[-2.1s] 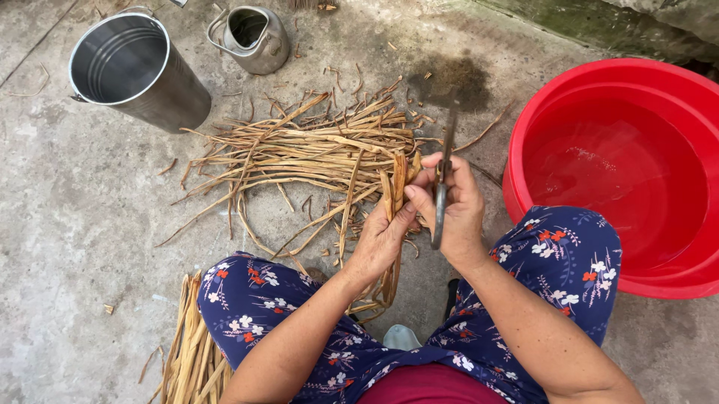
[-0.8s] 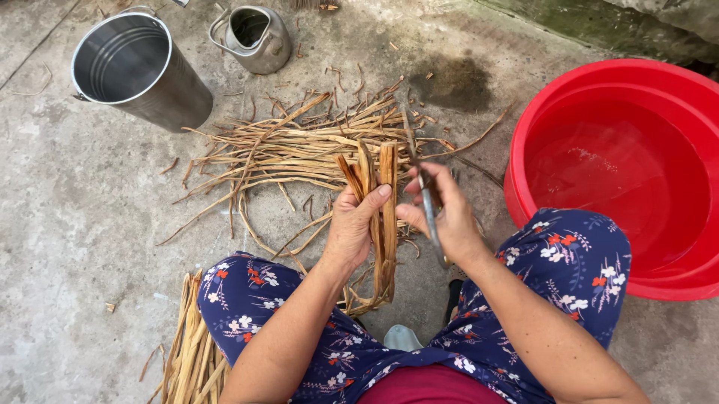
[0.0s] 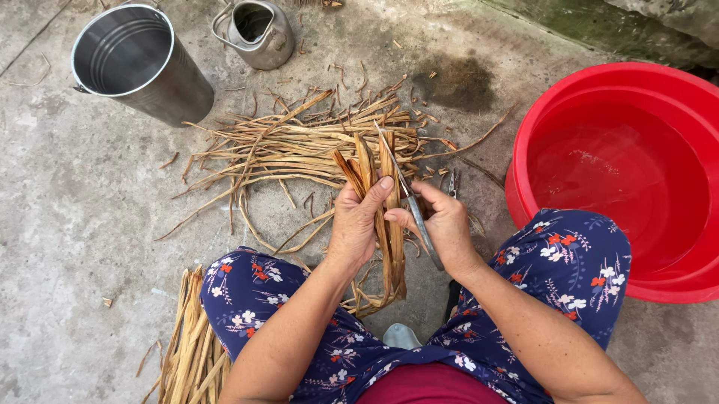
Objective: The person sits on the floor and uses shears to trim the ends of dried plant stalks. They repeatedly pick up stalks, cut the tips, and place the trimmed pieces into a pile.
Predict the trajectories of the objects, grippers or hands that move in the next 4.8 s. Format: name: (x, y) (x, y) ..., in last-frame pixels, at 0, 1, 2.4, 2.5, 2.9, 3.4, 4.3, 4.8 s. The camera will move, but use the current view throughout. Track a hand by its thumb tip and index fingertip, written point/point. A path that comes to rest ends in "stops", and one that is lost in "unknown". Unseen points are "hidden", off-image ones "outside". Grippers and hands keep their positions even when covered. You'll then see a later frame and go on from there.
large metal shears: (407, 193) (432, 170) (460, 154) (454, 160) (409, 190) (405, 192) (444, 170) (438, 171)
left hand: (384, 182)/(386, 173) (388, 185)/(394, 180) (406, 201)/(407, 193) (400, 195)/(400, 189) (381, 183)/(377, 176) (387, 185)/(377, 174) (391, 190)/(390, 180) (404, 201)/(404, 183)
right hand: (387, 217)/(402, 186) (407, 194)/(414, 178) (420, 186)/(434, 154) (413, 192)/(427, 159) (390, 223)/(410, 178) (384, 222)/(404, 180) (407, 199)/(421, 166) (410, 200)/(424, 148)

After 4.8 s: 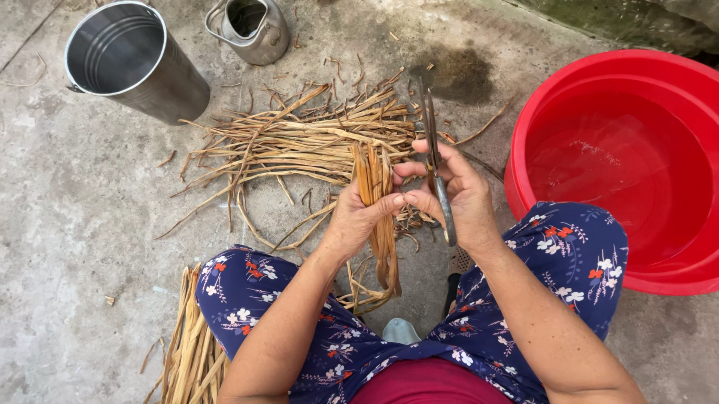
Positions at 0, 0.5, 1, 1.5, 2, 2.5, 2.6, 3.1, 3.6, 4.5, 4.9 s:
large metal shears: (434, 166) (428, 162) (425, 172) (464, 147) (472, 140) (466, 143) (463, 146) (407, 188) (402, 184) (435, 148) (413, 163)
small bunch of dried stalks: (380, 215) (385, 220) (392, 227) (384, 222) (381, 223) (381, 223) (377, 223) (372, 216) (374, 215) (382, 210) (391, 208)
left hand: (400, 197)/(400, 178) (402, 199)/(414, 187) (402, 210)/(422, 216) (404, 205)/(408, 194) (404, 203)/(404, 193) (401, 200)/(397, 189) (395, 194)/(391, 183) (381, 180)/(377, 172) (380, 177)/(377, 169) (391, 176)/(381, 150) (405, 196)/(376, 124)
right hand: (406, 196)/(419, 143) (406, 189)/(421, 136) (404, 194)/(415, 141) (420, 182)/(433, 136) (429, 181)/(434, 128) (423, 178)/(432, 135) (420, 181)/(428, 141) (385, 214)/(403, 173) (381, 214)/(400, 177) (401, 191)/(419, 151) (392, 185)/(403, 144)

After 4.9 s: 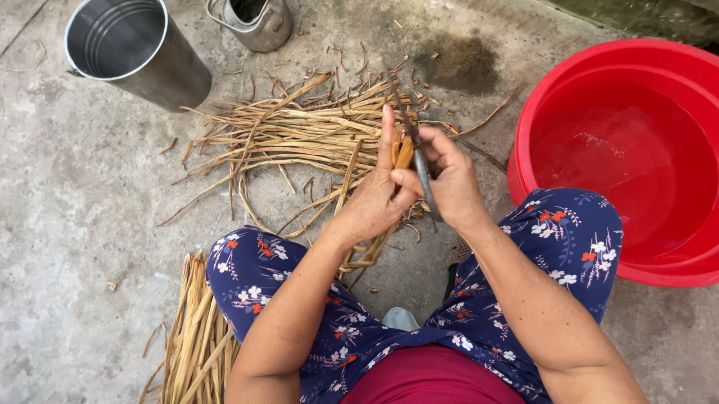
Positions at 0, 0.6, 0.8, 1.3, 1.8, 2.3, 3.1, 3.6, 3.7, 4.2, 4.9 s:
large metal shears: (416, 151) (559, 115) (544, 117) (517, 151) (594, 121) (501, 105) (403, 172) (421, 181) (423, 172) (417, 164) (426, 171)
small bunch of dried stalks: (393, 196) (400, 147) (366, 139) (343, 168) (342, 134) (319, 157) (337, 148) (337, 145) (336, 146) (348, 152) (352, 157)
single straight dried stalk piece: hidden hidden hidden hidden hidden (445, 189) (422, 152) stops
left hand: (408, 184)/(380, 112) (315, 108)/(335, 109) (236, 89)/(253, 83) (253, 79)/(268, 75) (345, 143)/(365, 148) (328, 157)/(351, 162) (351, 159)/(358, 154) (344, 151)/(361, 140) (345, 156)/(356, 140) (348, 171)/(350, 133) (352, 173)/(352, 149)
right hand: (395, 173)/(406, 132) (491, 147)/(510, 117) (493, 145)/(505, 121) (486, 167)/(490, 160) (531, 134)/(559, 125) (467, 119)/(492, 103) (397, 210)/(405, 161) (408, 209)/(414, 168) (412, 210)/(421, 167) (409, 204)/(428, 160) (415, 207)/(426, 169)

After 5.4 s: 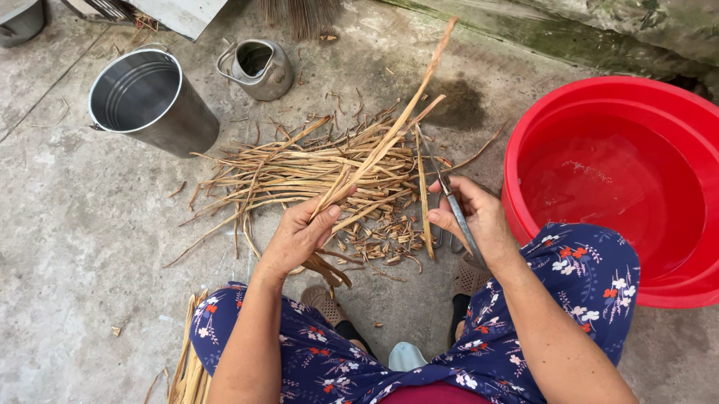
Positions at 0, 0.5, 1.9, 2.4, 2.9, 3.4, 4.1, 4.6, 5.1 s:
large metal shears: (445, 187) (435, 195) (484, 163) (387, 210) (432, 164) (520, 146) (524, 126) (527, 142) (574, 128)
small bunch of dried stalks: (343, 191) (339, 194) (298, 178) (302, 179) (314, 188) (165, 390) (204, 353) hidden hidden
left hand: (338, 211)/(352, 192) (341, 211)/(354, 192) (308, 183)/(326, 183) (332, 196)/(310, 170) (369, 205)/(367, 192) outside/(145, 393) (229, 316)/(230, 313) (341, 239)/(334, 215) (358, 202)/(358, 171)
right hand: (428, 216)/(434, 190) (418, 228)/(428, 192) (447, 190)/(457, 168) (365, 234)/(367, 196) (439, 162)/(430, 143) (521, 137)/(511, 141) (510, 155)/(507, 136) (511, 174)/(508, 151) (567, 173)/(550, 163)

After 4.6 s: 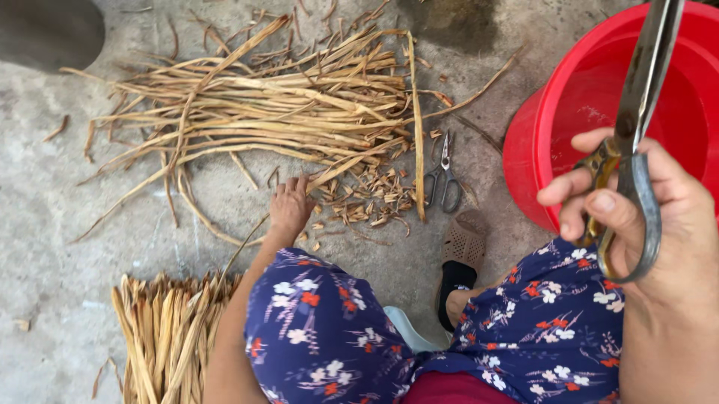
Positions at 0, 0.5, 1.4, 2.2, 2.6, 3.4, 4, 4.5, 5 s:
large metal shears: (624, 151) (675, 126) (649, 202) (645, 214) (651, 209) (573, 127) (457, 100) (413, 112) (458, 94)
thick bunch of dried stalks: hidden hidden hidden (292, 157) (287, 170) (294, 100) (391, 175) (375, 168) (386, 172)
single straight dried stalk piece: (418, 126) (418, 126) (362, 74) hidden hidden hidden hidden hidden hidden
left hand: (317, 198)/(307, 170) (340, 159)/(337, 116) (300, 63)/(265, 42) (321, 160)/(296, 114) (310, 163)/(302, 145) (315, 113)/(320, 100) (396, 200)/(404, 182) (373, 162)/(380, 147) (397, 177)/(397, 145)
right hand: (593, 195)/(585, 153) (657, 195)/(620, 162) (683, 201)/(647, 158) (667, 209)/(631, 220) (685, 192)/(641, 176) (539, 154)/(538, 120) (412, 149)/(425, 95) (389, 163)/(399, 102) (419, 149)/(434, 88)

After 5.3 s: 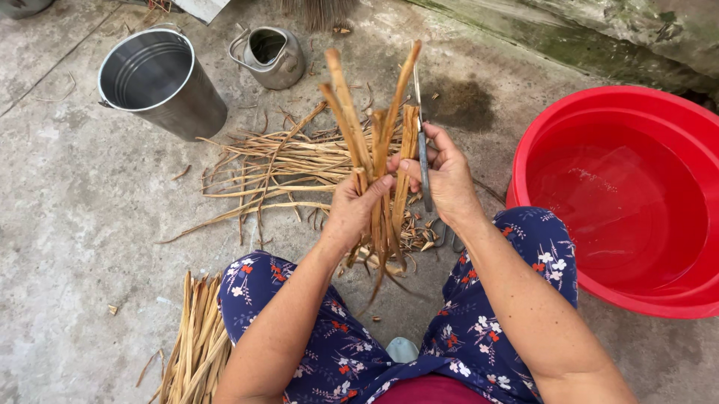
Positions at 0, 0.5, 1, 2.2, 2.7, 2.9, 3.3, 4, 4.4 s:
large metal shears: (421, 135) (397, 138) (452, 116) (515, 245) (453, 158) (446, 151) (487, 143) (524, 121) (463, 142)
thick bunch of dried stalks: (376, 180) (350, 172) (381, 199) (193, 149) (370, 187) (400, 193) (390, 184) (405, 215) (410, 230)
left hand: (388, 178)/(392, 162) (355, 156)/(359, 152) (402, 197)/(406, 190) (204, 128)/(199, 114) (384, 193)/(398, 187) (413, 218)/(421, 217) (410, 206)/(415, 186) (414, 243)/(420, 210) (418, 263)/(424, 247)
right hand: (401, 162)/(412, 127) (383, 176)/(394, 138) (419, 144)/(439, 119) (506, 259)/(489, 234) (440, 191)/(443, 165) (425, 180)/(431, 152) (440, 166)/(463, 139) (482, 142)/(512, 116) (449, 165)/(456, 131)

